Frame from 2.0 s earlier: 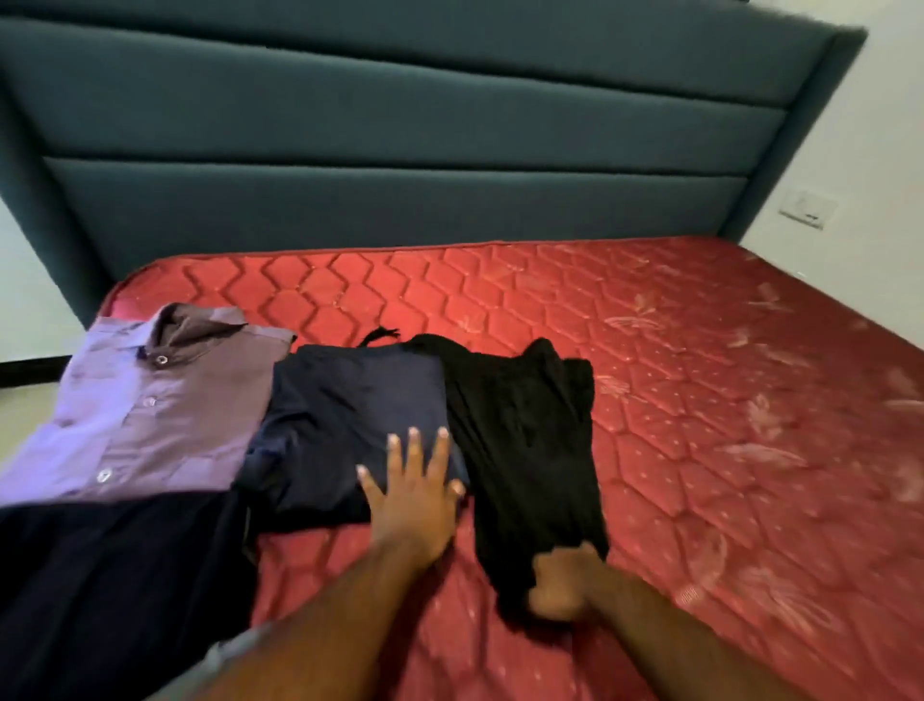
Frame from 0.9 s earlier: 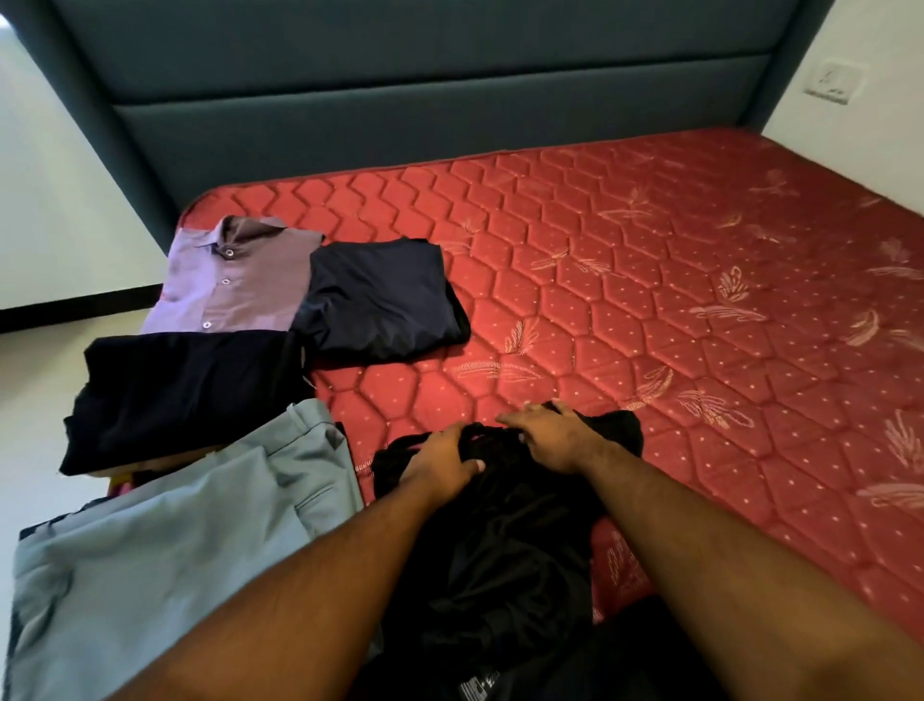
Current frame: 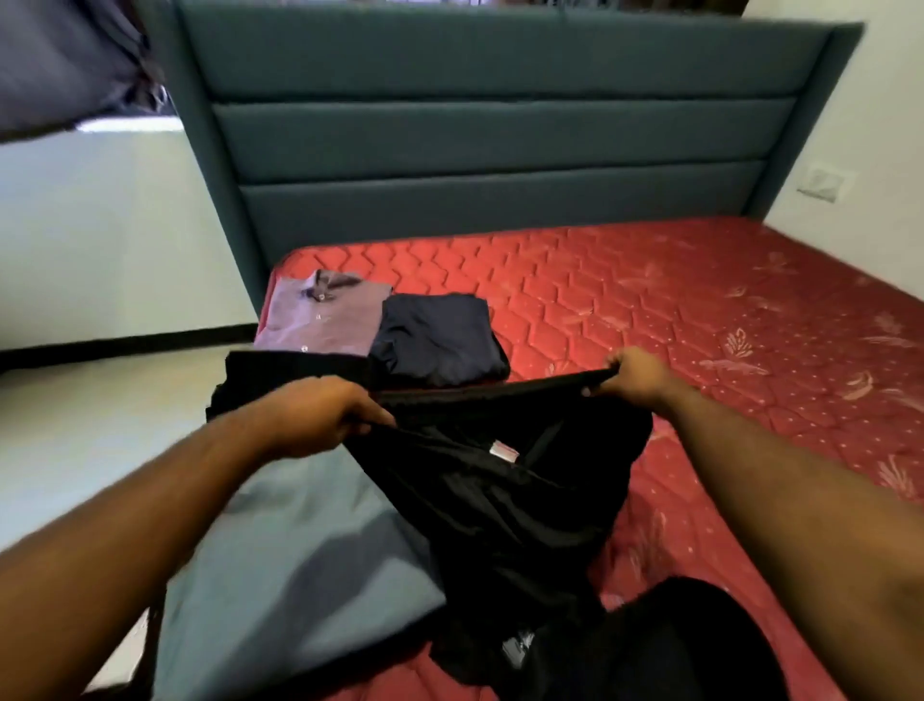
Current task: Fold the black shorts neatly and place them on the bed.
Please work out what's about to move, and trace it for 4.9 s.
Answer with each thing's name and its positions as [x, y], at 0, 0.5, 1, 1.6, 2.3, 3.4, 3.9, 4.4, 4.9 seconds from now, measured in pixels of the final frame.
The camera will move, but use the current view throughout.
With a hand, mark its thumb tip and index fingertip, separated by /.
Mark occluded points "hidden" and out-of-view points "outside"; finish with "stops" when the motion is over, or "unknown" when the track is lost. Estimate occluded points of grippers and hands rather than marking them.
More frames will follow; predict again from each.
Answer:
black shorts: [513, 491] [486, 188] [423, 454] [434, 393] [470, 305] [589, 239] [548, 461] [533, 422] [528, 435]
left hand: [355, 431]/[391, 426] [332, 130]/[283, 104] [295, 523]/[288, 537] [471, 473]/[447, 407] [403, 244]/[391, 196] [543, 248]/[542, 171] [482, 553]/[515, 523] [498, 430]/[460, 436] [472, 412]/[484, 410]
right hand: [588, 402]/[611, 393] [751, 87]/[758, 100] [589, 538]/[564, 509] [473, 452]/[457, 389] [540, 187]/[549, 137] [680, 258]/[678, 220] [641, 566]/[627, 537] [565, 442]/[590, 438] [571, 449]/[572, 458]

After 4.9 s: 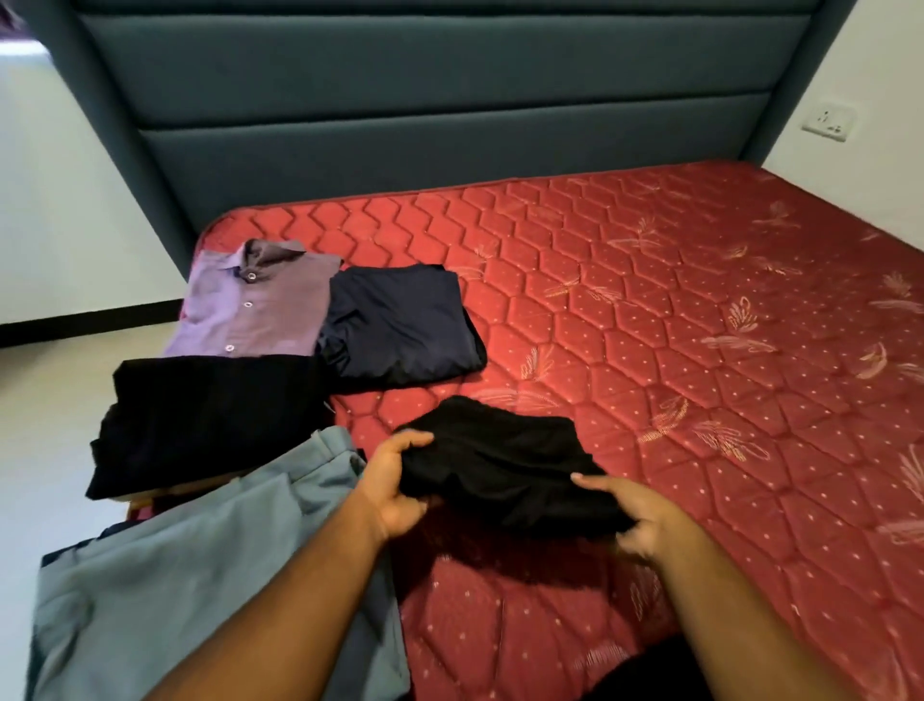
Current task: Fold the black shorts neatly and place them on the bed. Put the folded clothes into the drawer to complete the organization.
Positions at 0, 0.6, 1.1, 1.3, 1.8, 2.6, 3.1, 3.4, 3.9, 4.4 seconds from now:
black shorts: [508, 467] [389, 260] [417, 323] stops
left hand: [437, 447]/[452, 440] [321, 297]/[333, 291] [223, 376]/[223, 339] [132, 456]/[129, 408] outside outside unknown
right hand: [562, 484]/[563, 493] [444, 273]/[437, 245] [272, 369]/[269, 345] [172, 422]/[175, 389] outside outside unknown

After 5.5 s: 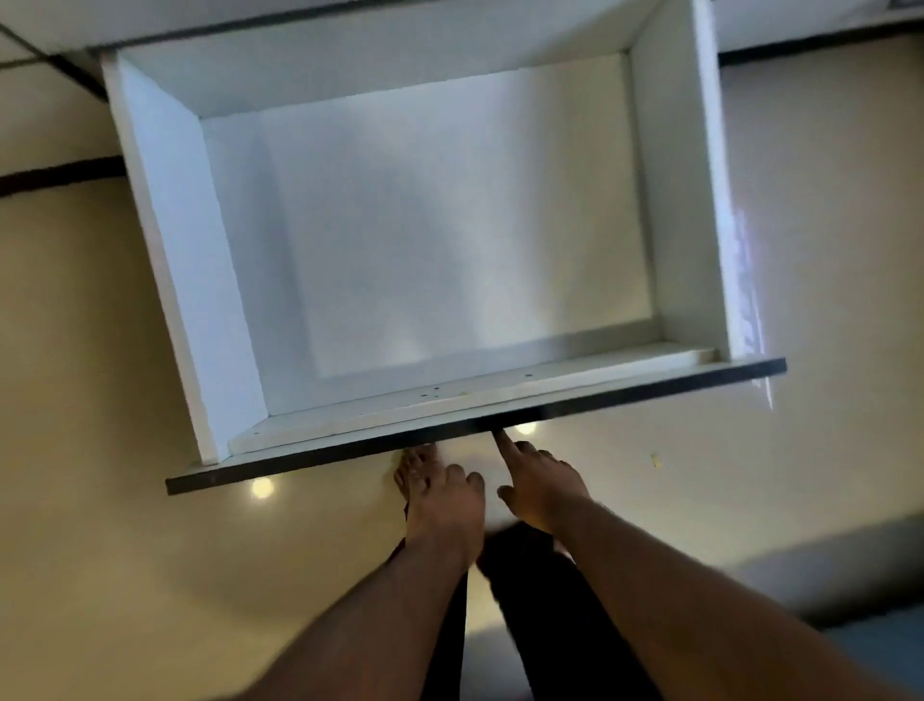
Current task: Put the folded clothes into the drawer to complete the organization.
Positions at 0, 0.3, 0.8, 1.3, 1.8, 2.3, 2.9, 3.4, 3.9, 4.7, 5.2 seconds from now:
stack of folded trousers, grey-blue on top: outside outside outside outside outside outside [592, 505] [560, 317] [554, 214] [517, 192] [517, 192]
left hand: [465, 509]/[465, 468] [577, 553]/[587, 516] outside outside outside outside [574, 490]/[558, 449] [468, 255]/[441, 237] [507, 183]/[486, 175] [916, 497]/[916, 406] outside
right hand: [501, 486]/[497, 421] [600, 506]/[615, 446] outside outside outside outside [793, 620]/[829, 565] [657, 260]/[682, 226] [620, 176]/[632, 169] [867, 467]/[857, 466] outside

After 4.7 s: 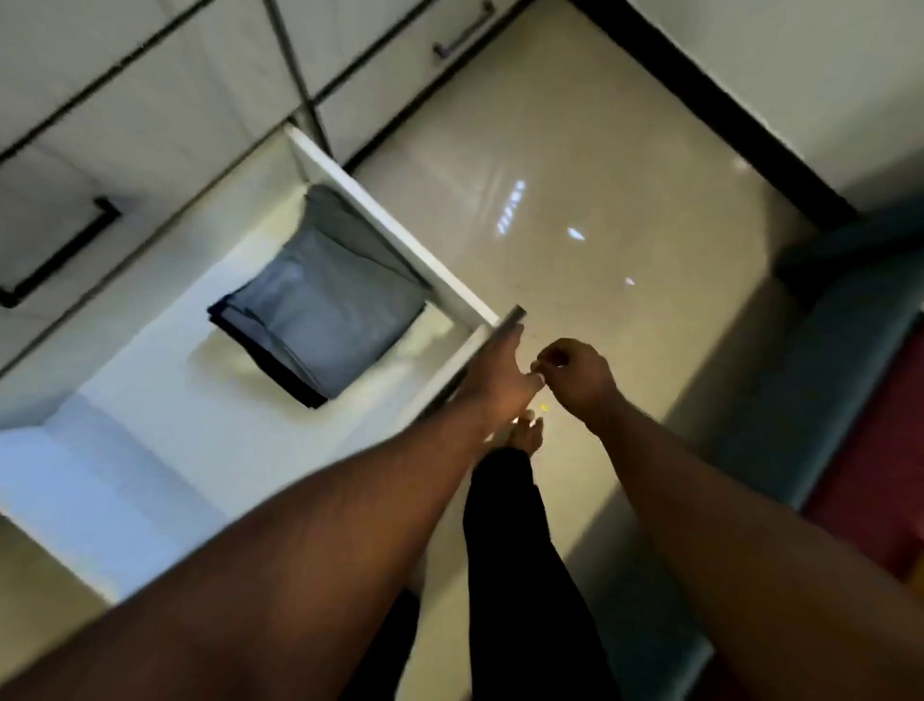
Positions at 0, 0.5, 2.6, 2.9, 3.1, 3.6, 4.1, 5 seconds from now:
black shorts: outside outside hidden [236, 447] [172, 461] [168, 481] [168, 481] hidden
folded navy shorts: hidden hidden hidden hidden [41, 374] [89, 447] [89, 447] hidden
white drawer with black handle: [253, 376] [253, 376] [253, 376] [253, 376] [253, 376] [283, 388] [253, 366] [88, 314]
white drawer with black handle: [87, 231] [87, 231] [87, 231] [87, 231] [87, 231] [87, 231] [87, 231] [53, 240]
left hand: [539, 375]/[520, 321] outside unknown
right hand: [534, 366]/[536, 367] outside unknown

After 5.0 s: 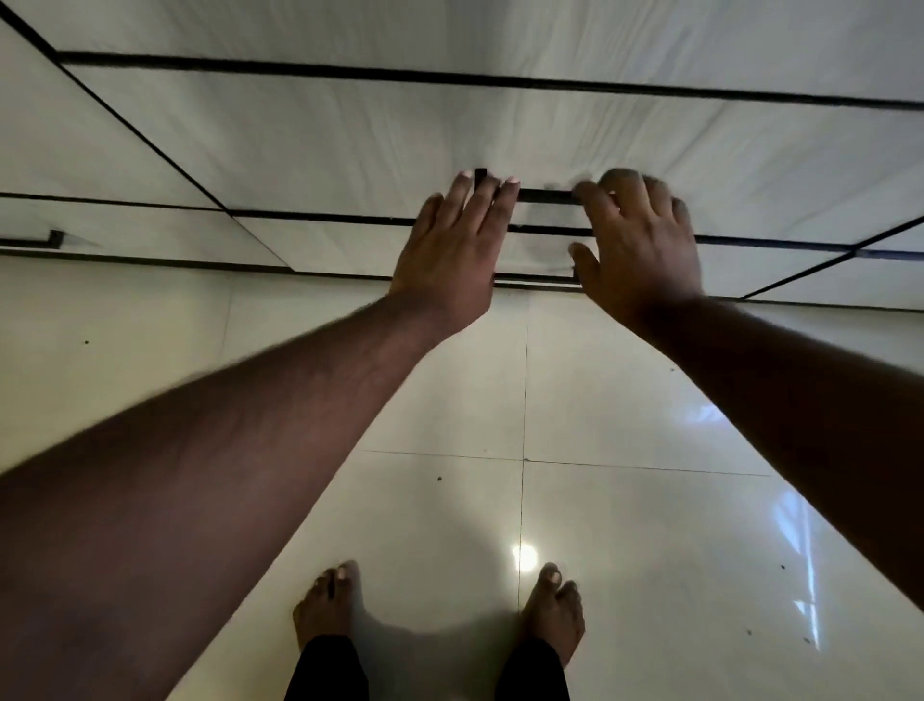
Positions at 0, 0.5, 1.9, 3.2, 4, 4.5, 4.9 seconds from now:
stack of folded clothes, black over tan and yellow: hidden hidden hidden hidden [851, 419] [748, 400] [748, 400]
white drawer with black handle: [549, 166] [570, 209] [586, 436] stops
left hand: [472, 258]/[501, 175] [493, 293]/[509, 258] outside outside [790, 265]/[800, 236] [771, 312]/[795, 244] outside
right hand: [582, 247]/[590, 182] [582, 324]/[561, 274] outside unknown

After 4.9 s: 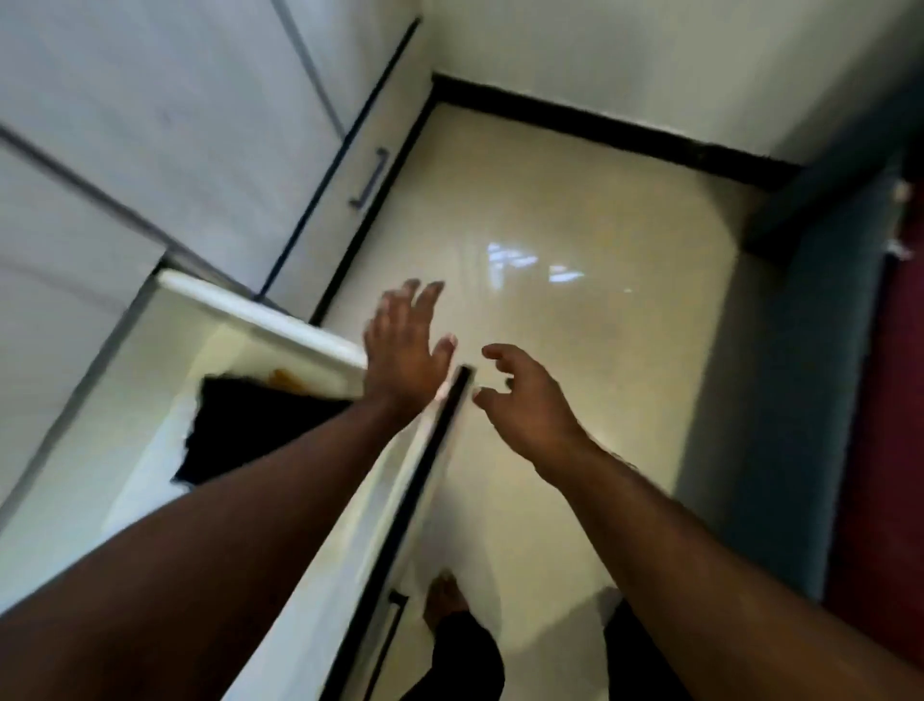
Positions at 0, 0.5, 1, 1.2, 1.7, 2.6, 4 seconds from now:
stack of folded shirts, purple on top: outside outside outside outside [759, 500] [182, 617] hidden
white drawer with black handle: [274, 491] [274, 491] [274, 491] [274, 491] [274, 491] [274, 491] [81, 496]
left hand: [452, 340]/[432, 284] outside outside outside [721, 519]/[683, 481] [147, 690]/[135, 694] [44, 640]/outside
right hand: [474, 394]/[480, 349] outside outside outside [879, 550]/[832, 520] [200, 596]/[189, 579] [106, 488]/[34, 472]

